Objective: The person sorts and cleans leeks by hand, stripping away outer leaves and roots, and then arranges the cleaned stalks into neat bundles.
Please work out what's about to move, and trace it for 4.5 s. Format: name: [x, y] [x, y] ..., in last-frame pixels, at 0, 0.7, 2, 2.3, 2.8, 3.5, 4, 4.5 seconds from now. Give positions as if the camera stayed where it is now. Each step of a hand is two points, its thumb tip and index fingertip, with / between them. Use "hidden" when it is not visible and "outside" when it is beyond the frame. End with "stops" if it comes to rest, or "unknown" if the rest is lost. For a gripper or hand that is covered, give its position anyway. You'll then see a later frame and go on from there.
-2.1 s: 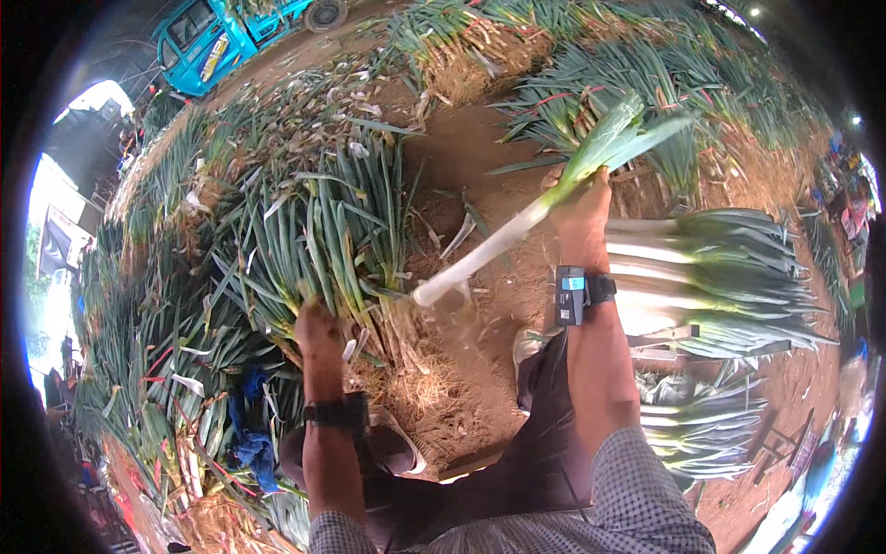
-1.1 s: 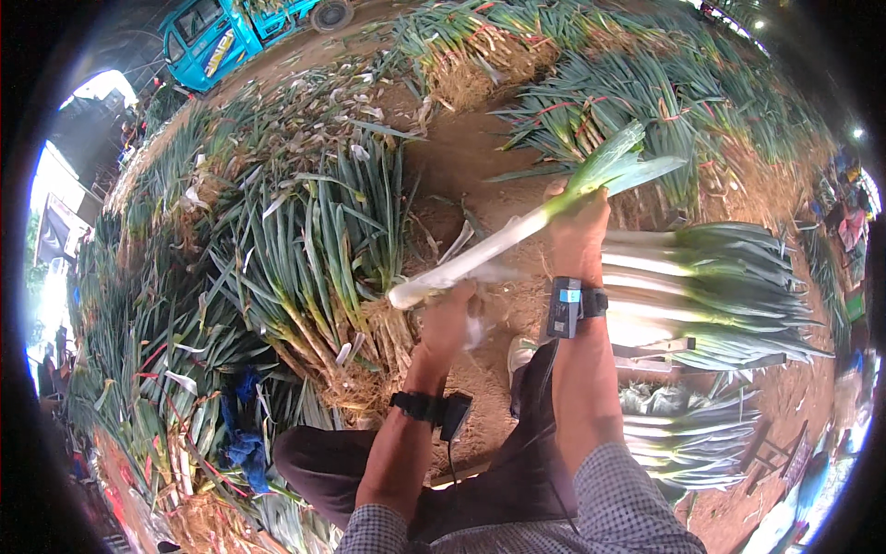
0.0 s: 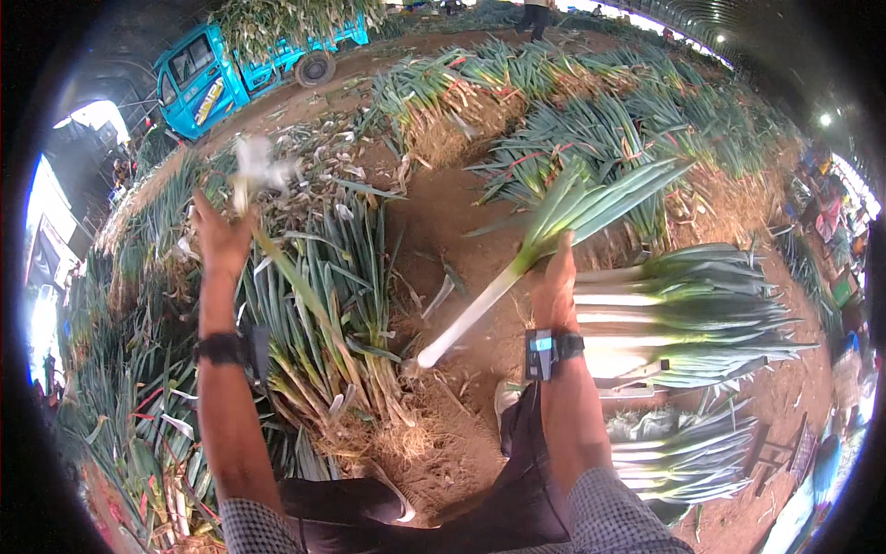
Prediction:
large leek with white stalk: [523, 262] [496, 266] [455, 267] [455, 267] [500, 269] [526, 265] [498, 269] [495, 274]
broad green leek leaf: hidden hidden [427, 228] [400, 253] [411, 292] hidden hidden hidden
left hand: [280, 211]/[246, 190] [459, 323]/[468, 330] [441, 255]/[432, 260] [412, 268]/[423, 273] [412, 332]/[417, 323] [386, 242]/[379, 226] [452, 319]/[446, 334] [450, 346]/[454, 331]
right hand: [589, 230]/[564, 224] [522, 225]/[505, 224] [467, 247]/[455, 242] [470, 244]/[448, 243] [500, 233]/[495, 236] [555, 223]/[530, 220] [537, 220]/[506, 224] [522, 232]/[489, 234]

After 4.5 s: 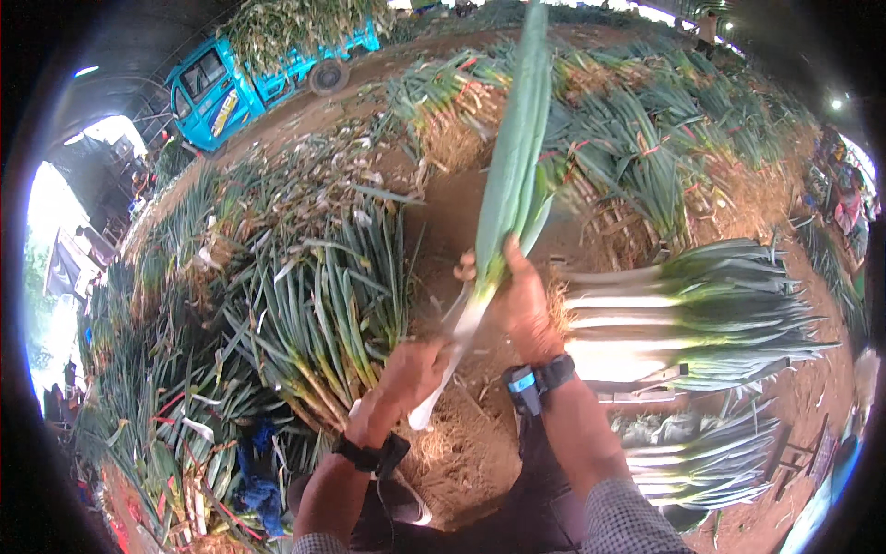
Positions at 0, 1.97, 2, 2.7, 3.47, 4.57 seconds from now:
large leek with white stalk: [489, 277] [494, 255] [490, 261] [465, 280] [548, 252] [499, 257]
white leek sheath: hidden [370, 302] [398, 295] [408, 331] [289, 252] hidden
left hand: [446, 353]/[450, 338] [392, 330]/[385, 333] [424, 322]/[410, 327] [388, 305]/[405, 305] [286, 293]/[274, 271] [446, 407]/[441, 403]
right hand: [515, 232]/[480, 235] [503, 226]/[493, 226] [500, 229]/[489, 227] [470, 240]/[461, 245] [562, 214]/[556, 215] [507, 221]/[497, 223]

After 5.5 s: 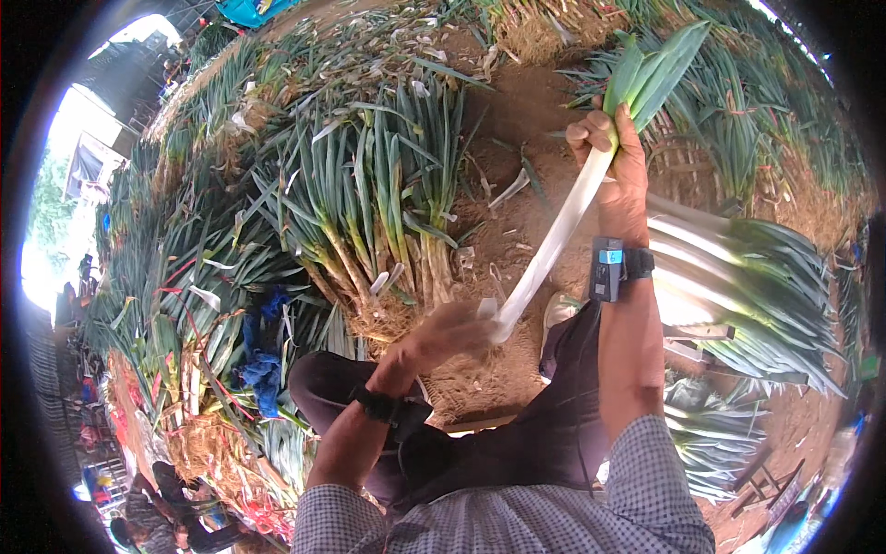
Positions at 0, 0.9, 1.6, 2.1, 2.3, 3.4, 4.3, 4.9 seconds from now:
large leek with white stalk: [604, 150] [609, 155] [569, 135] [557, 155] [566, 140] [621, 157] [583, 166] [585, 157]
left hand: [489, 316]/[496, 316] [471, 309]/[476, 306] [491, 269]/[486, 251] [489, 270]/[491, 257] [479, 263]/[488, 264] [424, 176]/[421, 157] [481, 325]/[485, 315] [482, 319]/[486, 309]
right hand: [627, 103]/[599, 97] [608, 110]/[603, 113] [579, 107]/[574, 103] [561, 130]/[563, 124] [578, 106]/[569, 107] [628, 117]/[611, 105] [593, 102]/[576, 97] [601, 108]/[578, 105]

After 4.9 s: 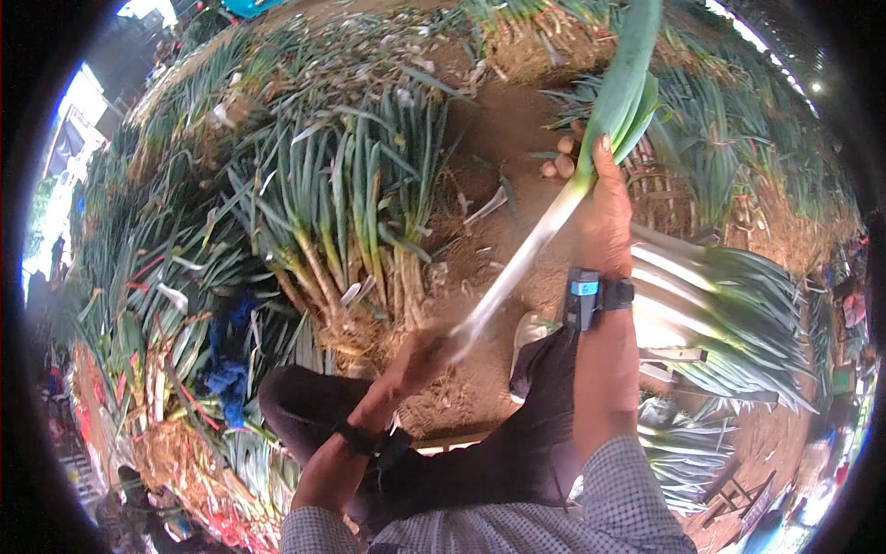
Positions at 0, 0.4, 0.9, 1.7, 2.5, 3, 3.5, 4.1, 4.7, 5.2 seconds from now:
large leek with white stalk: [581, 183] [579, 191] [586, 180] [591, 202] [606, 180] [567, 155] [581, 179] [699, 238] [603, 300] [674, 252]
thin white leek skin: hidden [458, 319] [459, 320] [454, 311] [331, 11] hidden hidden hidden hidden hidden
left hand: [461, 336]/[465, 326] [464, 322]/[462, 310] [462, 326]/[472, 318] [461, 321]/[465, 306] [349, 87]/[347, 76] [437, 316]/[447, 314] [434, 324]/[448, 311] [493, 297]/[485, 278] [476, 247]/[468, 236] [359, 235]/[355, 222]
right hand: [604, 136]/[579, 130] [599, 140]/[597, 150] [595, 132]/[590, 136] [602, 146]/[602, 150] [609, 168]/[604, 158] [586, 151]/[576, 138] [582, 152]/[620, 143] [700, 208]/[692, 180] [605, 257]/[604, 225] [672, 215]/[668, 197]

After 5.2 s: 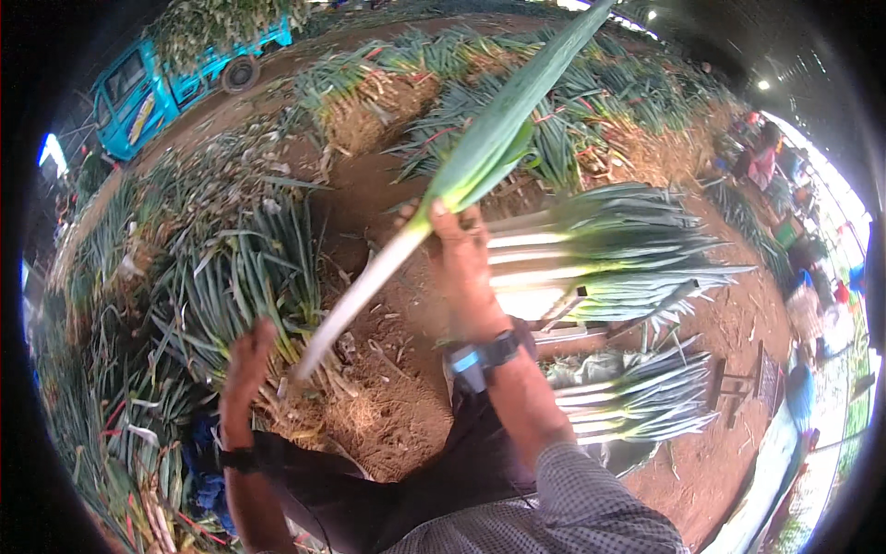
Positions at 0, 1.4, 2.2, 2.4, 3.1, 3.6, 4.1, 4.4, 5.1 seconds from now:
large leek with white stalk: [421, 224] [615, 195] [571, 222] [560, 230] [573, 212] [573, 212] [573, 212] [573, 212] hidden
left hand: [247, 329]/[244, 323] [493, 256]/[488, 247] [496, 277]/[496, 261] [494, 283]/[494, 264] [489, 255]/[480, 243] [487, 253]/[480, 248] [486, 252]/[484, 236] [486, 253]/[481, 245] [482, 264]/[479, 258]
right hand: [428, 200]/[429, 190] [622, 221]/[621, 203] [588, 243]/[584, 233] [578, 248]/[574, 246] [577, 254]/[578, 243] [573, 248]/[571, 238] [570, 236]/[569, 228] [577, 214]/[574, 211] [545, 248]/[545, 244]

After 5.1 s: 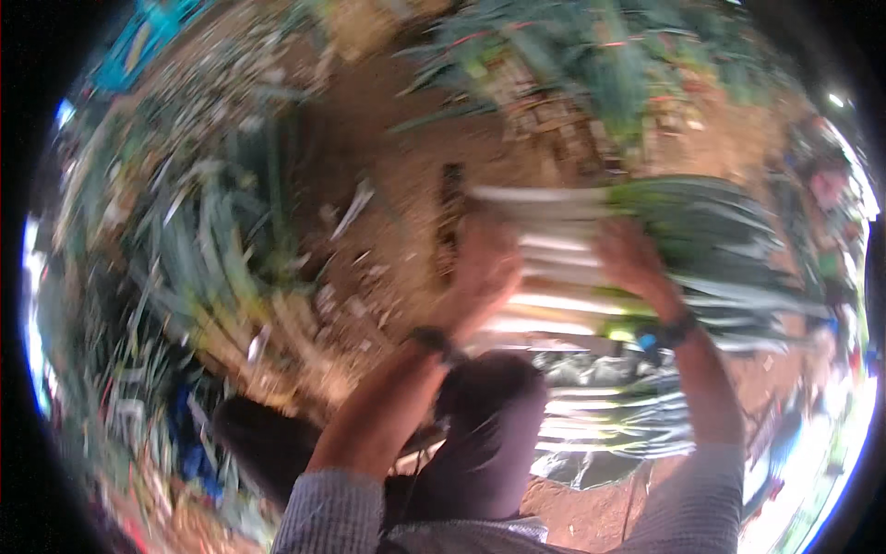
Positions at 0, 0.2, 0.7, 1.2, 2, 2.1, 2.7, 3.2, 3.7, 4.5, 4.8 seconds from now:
thin leek with roots: hidden hidden hidden [302, 290] [142, 152] [133, 141] hidden hidden hidden hidden hidden
unpeeled leek with dirty stalk: hidden hidden [304, 279] [304, 279] [304, 279] [304, 279] [304, 279] [304, 286] [320, 247] [508, 127] [411, 142]
narrow green leek leaf: hidden hidden hidden hidden hidden hidden hidden hidden [170, 271] [71, 236] hidden
left hand: [509, 249]/[507, 241] [510, 239]/[497, 209] [159, 323]/[165, 311] [127, 381]/[128, 370] [152, 355]/[158, 346] [156, 355]/[161, 346] [269, 356]/[281, 351] [271, 405]/[292, 396] [209, 307]/[220, 294] [325, 393]/[324, 380] [89, 205]/[79, 187]
right hand: [598, 248]/[599, 239] [588, 239]/[587, 225] [462, 205]/[474, 176] [323, 334]/[335, 314] [135, 173]/[146, 162] [111, 141]/[126, 138] [291, 378]/[300, 375] [249, 270]/[256, 256] [263, 305]/[266, 282] [461, 122]/[464, 109] [369, 158]/[357, 145]

